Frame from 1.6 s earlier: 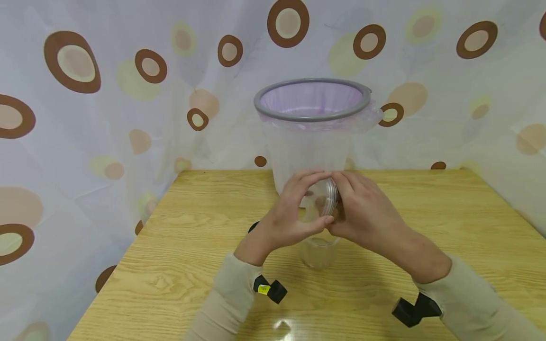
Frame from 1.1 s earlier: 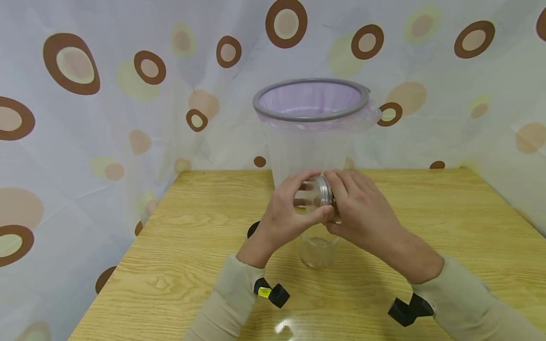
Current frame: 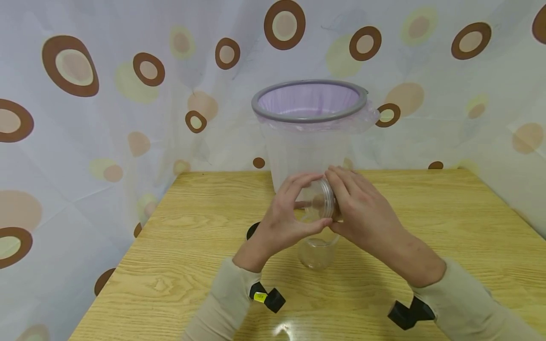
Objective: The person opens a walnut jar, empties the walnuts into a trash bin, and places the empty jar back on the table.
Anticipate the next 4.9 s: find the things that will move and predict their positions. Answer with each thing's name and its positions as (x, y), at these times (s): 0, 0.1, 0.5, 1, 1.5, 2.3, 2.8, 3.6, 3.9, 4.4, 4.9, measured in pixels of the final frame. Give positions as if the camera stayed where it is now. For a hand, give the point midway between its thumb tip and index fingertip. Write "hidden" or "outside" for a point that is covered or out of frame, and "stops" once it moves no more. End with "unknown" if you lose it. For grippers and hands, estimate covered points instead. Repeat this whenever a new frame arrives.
clear plastic lid: (317, 201) (317, 200) (318, 197) (320, 199) (320, 202) (320, 203) (318, 199) (318, 198) (303, 193) (274, 198) (241, 214)
left hand: (331, 198) (330, 197) (329, 188) (332, 196) (333, 199) (330, 201) (328, 197) (330, 196) (317, 189) (290, 194) (258, 209)
right hand: (332, 199) (332, 198) (334, 196) (335, 197) (336, 200) (334, 200) (332, 199) (333, 198) (335, 197) (343, 195) (348, 191)

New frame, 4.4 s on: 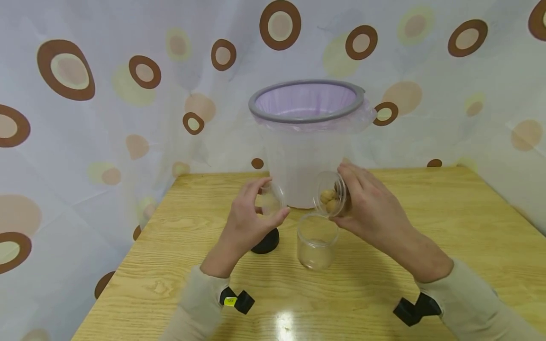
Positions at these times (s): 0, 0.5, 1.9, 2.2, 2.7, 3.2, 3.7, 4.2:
clear plastic jar: (334, 195) (339, 191) (348, 180) (346, 176) (342, 167) (343, 149) (343, 119) (345, 91)
clear plastic lid: (270, 199) (238, 215) (223, 249) stops
bunch of walnuts: (329, 200) (334, 196) (344, 186) (342, 181) (339, 174) (340, 155) (340, 126) (342, 99)
left hand: (287, 194) (255, 210) (246, 212) (255, 187) (268, 157) (274, 128) (283, 103) (293, 87)
right hand: (340, 195) (345, 191) (355, 181) (353, 177) (349, 166) (350, 147) (350, 122) (353, 95)

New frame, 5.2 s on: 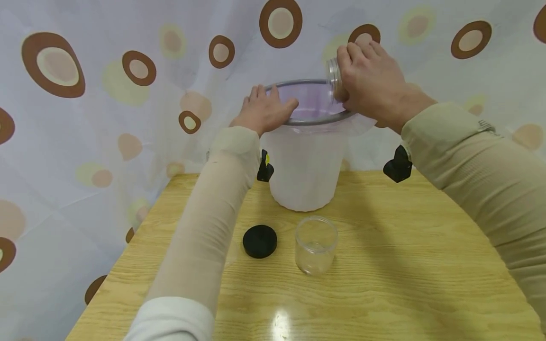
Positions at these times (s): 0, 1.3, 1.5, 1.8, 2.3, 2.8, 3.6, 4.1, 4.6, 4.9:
clear plastic jar: (341, 81) (342, 84) (340, 84) (337, 90) (344, 88) (360, 80) (381, 93) (383, 120) (373, 147) (369, 158)
bunch of walnuts: (340, 93) (320, 114) hidden hidden hidden hidden hidden hidden hidden hidden
right hand: (349, 81) (347, 72) (352, 84) (351, 91) (358, 95) (366, 79) (381, 97) (380, 119) (372, 145) (368, 154)

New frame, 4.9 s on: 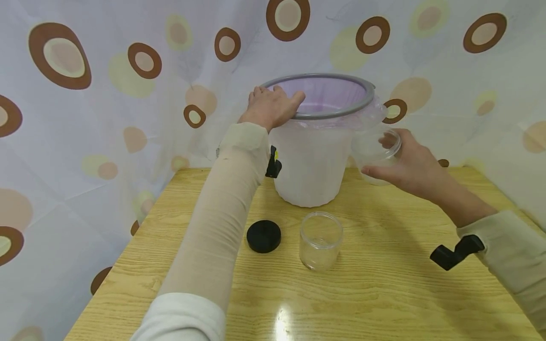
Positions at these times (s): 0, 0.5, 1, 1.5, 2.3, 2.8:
clear plastic jar: (377, 154) (367, 174) (360, 194) (355, 207) (358, 211) (359, 211)
right hand: (377, 150) (368, 171) (360, 189) (357, 201) (359, 207) (365, 206)

